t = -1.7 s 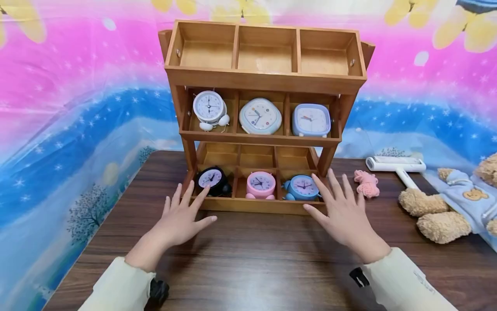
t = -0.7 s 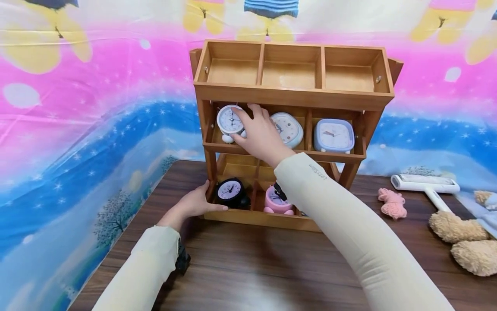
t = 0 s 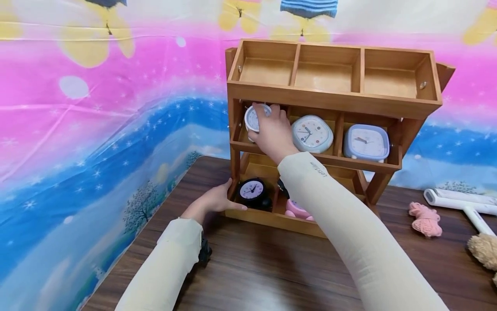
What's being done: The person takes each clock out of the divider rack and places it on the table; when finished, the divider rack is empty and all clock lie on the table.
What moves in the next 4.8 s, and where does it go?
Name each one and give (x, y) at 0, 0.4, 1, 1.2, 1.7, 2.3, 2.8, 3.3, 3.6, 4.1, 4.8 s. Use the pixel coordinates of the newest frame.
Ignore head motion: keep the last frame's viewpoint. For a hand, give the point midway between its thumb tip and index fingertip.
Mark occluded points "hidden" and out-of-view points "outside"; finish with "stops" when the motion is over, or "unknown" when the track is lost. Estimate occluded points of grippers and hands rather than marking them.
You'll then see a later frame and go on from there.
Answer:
white twin-bell alarm clock: (257, 120) (258, 120) (250, 205) (248, 226) (240, 238) stops
right hand: (246, 118) (247, 116) (239, 199) (237, 220) (229, 233) (228, 227) (260, 153) (291, 131) (289, 132) (289, 132) (289, 125)

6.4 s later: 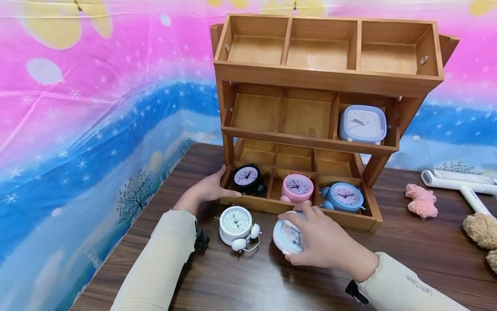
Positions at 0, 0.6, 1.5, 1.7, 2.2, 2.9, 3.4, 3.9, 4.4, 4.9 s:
lavender square clock: (363, 124) (363, 124) (363, 124) (363, 124) (362, 123) (360, 121) (362, 131) (362, 190) (360, 236) (362, 241)
right hand: (276, 232) (276, 238) (281, 192) (303, 154) (340, 121) (342, 112) (345, 121) (340, 182) (339, 227) (341, 231)

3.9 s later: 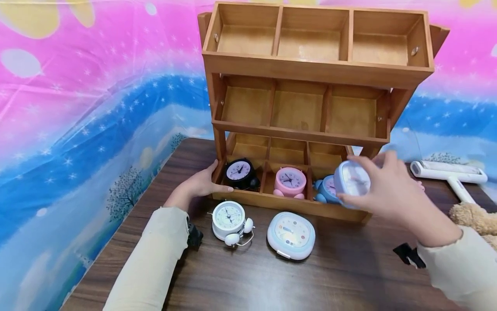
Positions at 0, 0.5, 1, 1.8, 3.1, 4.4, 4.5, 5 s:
lavender square clock: (354, 183) (352, 228) (354, 233) (351, 233) stops
black twin-bell alarm clock: (240, 173) (240, 173) (240, 173) (240, 173) (239, 174) (237, 190) (234, 200) (220, 264)
right hand: (333, 175) (331, 220) (334, 223) (319, 213) (229, 171) (225, 185) (222, 199) (210, 266)

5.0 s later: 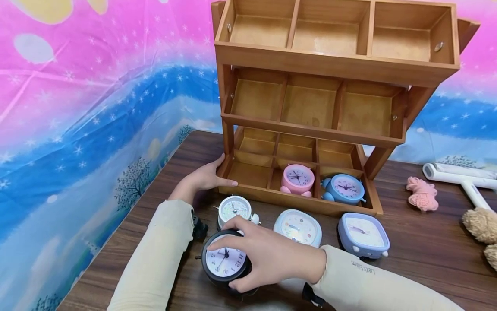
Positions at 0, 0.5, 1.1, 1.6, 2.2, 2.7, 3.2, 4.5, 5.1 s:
pink twin-bell alarm clock: (298, 179) (298, 179) (298, 179) (298, 179) (294, 179) (294, 177) (299, 167) (285, 271) (286, 275)
right hand: (216, 260) (214, 265) (214, 263) (242, 197) (279, 175) (282, 173) (286, 160) (268, 278) (272, 282)

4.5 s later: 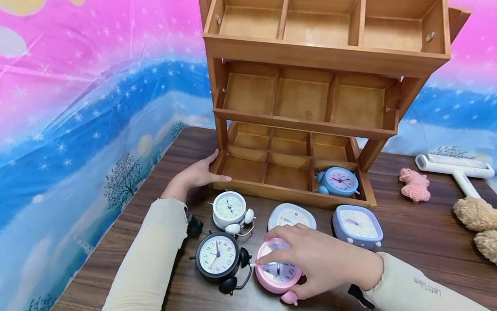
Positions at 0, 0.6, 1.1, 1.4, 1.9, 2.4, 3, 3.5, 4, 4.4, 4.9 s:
blue twin-bell alarm clock: (339, 181) (339, 181) (339, 181) (339, 181) (334, 180) (335, 180) (338, 177) (345, 196) (354, 250) (354, 268) (354, 274)
right hand: (262, 274) (266, 277) (267, 274) (268, 228) (312, 177) (321, 179) (321, 169) (326, 188) (333, 239) (334, 258) (332, 264)

